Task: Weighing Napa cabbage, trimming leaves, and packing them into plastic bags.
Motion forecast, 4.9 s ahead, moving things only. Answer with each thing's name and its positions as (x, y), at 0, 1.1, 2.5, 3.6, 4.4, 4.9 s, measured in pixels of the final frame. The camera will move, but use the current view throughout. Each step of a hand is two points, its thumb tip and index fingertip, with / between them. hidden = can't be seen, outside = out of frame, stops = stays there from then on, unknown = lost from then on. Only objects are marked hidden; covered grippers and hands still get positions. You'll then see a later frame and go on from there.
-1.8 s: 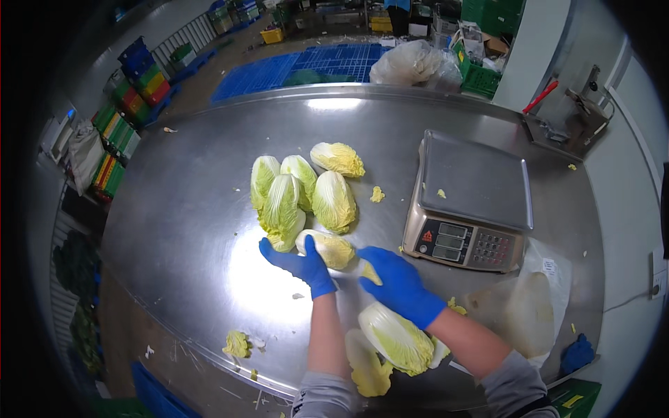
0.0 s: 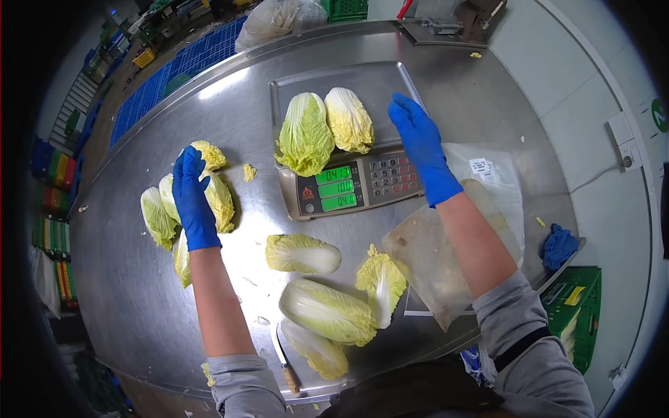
pale yellow napa cabbage: (349, 120) (354, 115) (365, 116) stops
green leafy napa cabbage: (305, 134) (305, 134) (228, 166) (266, 256) (222, 297) (209, 300)
slim yellow-green napa cabbage: (183, 259) (191, 241) (300, 161) (321, 126) (296, 145) (252, 267)
left hand: (189, 159)/(190, 148) (202, 248)/(173, 236) (211, 163)/(213, 152) (222, 286)/(242, 250) (224, 289)/(201, 281) (200, 173)/(174, 174)
right hand: (392, 110)/(395, 97) (356, 103)/(373, 92) (309, 182)/(320, 126) (271, 297)/(264, 237) (319, 158)/(285, 127) (270, 277)/(242, 273)

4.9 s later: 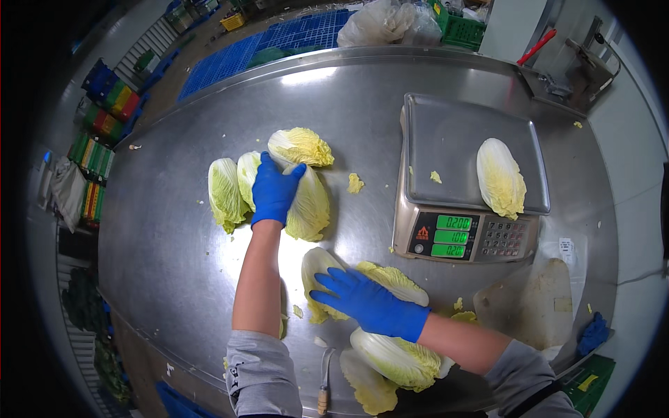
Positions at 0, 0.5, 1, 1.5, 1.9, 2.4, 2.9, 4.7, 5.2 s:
pale yellow napa cabbage: (501, 178) (501, 178) (501, 178) (494, 181) (550, 313) (543, 336) (530, 336) (547, 391) (551, 387)
plump yellow-green napa cabbage: (306, 204) (308, 206) (444, 172) (434, 173) (500, 326) (491, 346) (488, 343) (506, 404) (510, 403)
stained translucent plastic sheet: (525, 305) (525, 305) (525, 305) (525, 305) (525, 305) (525, 305) (510, 319) (532, 380) (536, 377)
clear plastic bag with label: (559, 277) (559, 277) (559, 277) (559, 277) (559, 277) (559, 277) (559, 277) (540, 284) (546, 285)
left hand: (301, 168)/(266, 156) (315, 203)/(277, 172) (461, 148)/(417, 110) (457, 172)/(426, 140) (522, 339)/(497, 313) (506, 357)/(484, 342) (467, 345)/(471, 343) (529, 310)/(528, 306) (535, 310)/(537, 307)
right hand: (349, 305)/(321, 293) (437, 280)/(422, 262) (541, 213)/(548, 193) (483, 175)/(502, 153) (543, 326)/(555, 283) (533, 349)/(547, 318) (545, 305)/(531, 309) (549, 373)/(541, 356) (553, 369)/(542, 353)

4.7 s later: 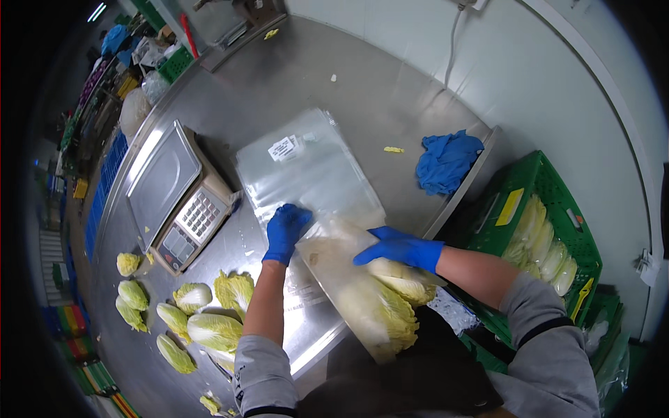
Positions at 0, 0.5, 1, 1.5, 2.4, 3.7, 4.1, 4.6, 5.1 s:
pale yellow napa cabbage: (397, 276) (401, 267) (384, 285) (345, 320) (340, 315) (349, 311) (333, 309) (247, 263) (242, 256)
plump yellow-green napa cabbage: (376, 312) (382, 307) (357, 320) (323, 341) (319, 334) (328, 333) (314, 337) (216, 284) (235, 274)
stained translucent plastic sheet: (353, 280) (359, 273) (344, 288) (317, 307) (316, 306) (324, 300) (317, 304) (238, 284) (234, 264)
clear plastic bag with label: (305, 188) (305, 185) (296, 226) (282, 263) (290, 271) (301, 278) (288, 283) (237, 300) (235, 285)
left hand: (309, 219)/(305, 216) (309, 215)/(305, 212) (308, 260)/(291, 238) (285, 320)/(301, 310) (282, 324)/(287, 314) (293, 329)/(298, 326) (290, 338)/(296, 338) (192, 324)/(195, 310) (189, 316)/(205, 309)
right hand: (358, 262)/(354, 247) (361, 255)/(353, 243) (339, 265)/(339, 255) (317, 289)/(316, 281) (341, 292)/(347, 282) (368, 295)/(365, 293) (358, 304)/(362, 298) (254, 238)/(264, 250) (214, 240)/(223, 216)

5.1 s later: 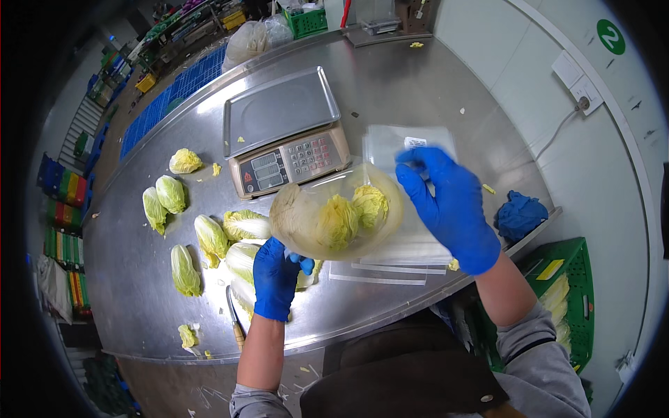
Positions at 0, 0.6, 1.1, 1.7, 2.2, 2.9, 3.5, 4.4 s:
pale yellow napa cabbage: (369, 207) (373, 219) (391, 269) (393, 287) (393, 287) (392, 285) (388, 283) (400, 292)
plump yellow-green napa cabbage: (334, 223) (339, 238) (359, 282) (359, 293) (359, 293) (357, 292) (354, 294) (362, 300)
stained translucent plastic sheet: (332, 214) (421, 54) (431, 187) stops
clear plastic bag with label: (340, 230) (354, 249) (373, 297) (376, 311) (375, 309) (374, 307) (370, 304) (379, 296)
left hand: (277, 236)/(296, 238) (301, 271)/(312, 282) (339, 355)/(340, 361) (336, 363)/(345, 366) (334, 362)/(341, 360) (332, 364)/(341, 360) (313, 357)/(309, 342) (322, 303)/(330, 316)
right hand: (401, 175)/(410, 162) (557, 121)/(555, 83) (403, 301)/(400, 297) (346, 376)/(346, 372) (343, 370)/(344, 366) (346, 369)/(348, 365) (448, 345)/(449, 337) (428, 289)/(429, 294)

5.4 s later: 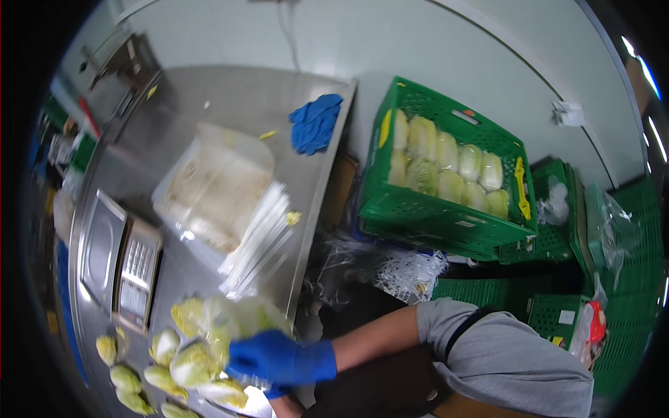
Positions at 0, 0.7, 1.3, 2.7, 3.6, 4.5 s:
pale yellow napa cabbage: (259, 319) (438, 164) (426, 139) hidden hidden hidden
green leafy napa cabbage: (178, 412) (178, 412) (178, 412) (188, 406) (136, 372) (105, 284)
plump yellow-green napa cabbage: (225, 326) (405, 187) (403, 137) hidden hidden hidden
yellow-tipped napa cabbage: (107, 349) (107, 349) (107, 349) (107, 349) (106, 297) (109, 251)
clear plastic bag with label: (240, 324) (415, 171) (413, 138) hidden hidden hidden
left hand: (235, 345)/(241, 326) (348, 211)/(382, 202) (288, 254)/(287, 251) (163, 404)/(159, 414) (129, 374)/(119, 372) (82, 307)/(82, 315)
right hand: (237, 368)/(241, 360) (449, 167)/(436, 167) (428, 139)/(430, 134) (131, 347)/(111, 336) (100, 307)/(93, 275) (96, 229)/(100, 195)

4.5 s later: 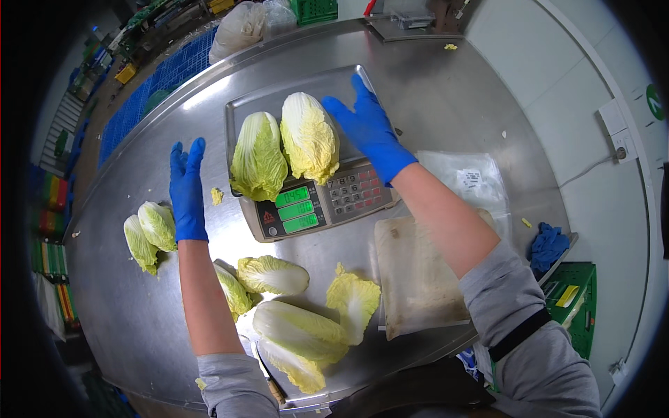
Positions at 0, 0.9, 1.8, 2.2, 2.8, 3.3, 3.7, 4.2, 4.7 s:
green leafy napa cabbage: (258, 157) (418, 298) (403, 304) (445, 339) (501, 344) (477, 352) (467, 336) (417, 351) (404, 356)
yellow-tipped napa cabbage: (309, 138) (452, 297) (436, 310) (473, 335) (523, 341) (500, 337) (496, 334) (450, 349) (437, 353)
stained translucent plastic sheet: (426, 277) (426, 277) (435, 282) (474, 309) (520, 327) (488, 330) (489, 324) (441, 331) (432, 335)
clear plastic bag with label: (465, 204) (465, 204) (465, 204) (465, 204) (458, 222) (461, 223) (469, 230) (435, 273) (424, 283)
left hand: (196, 146)/(178, 145) (429, 307)/(401, 277) (393, 274)/(388, 267) (459, 322)/(441, 293) (448, 263)/(449, 258) (443, 269)/(447, 262) (457, 262)/(457, 259) (419, 323)/(390, 292) (402, 337)/(394, 327)
right hand: (324, 104)/(358, 77) (448, 308)/(473, 266) (439, 274)/(447, 262) (466, 300)/(473, 272) (527, 302)/(515, 293) (486, 317)/(473, 304) (492, 301)/(477, 291) (452, 308)/(442, 295) (441, 318)/(441, 297)

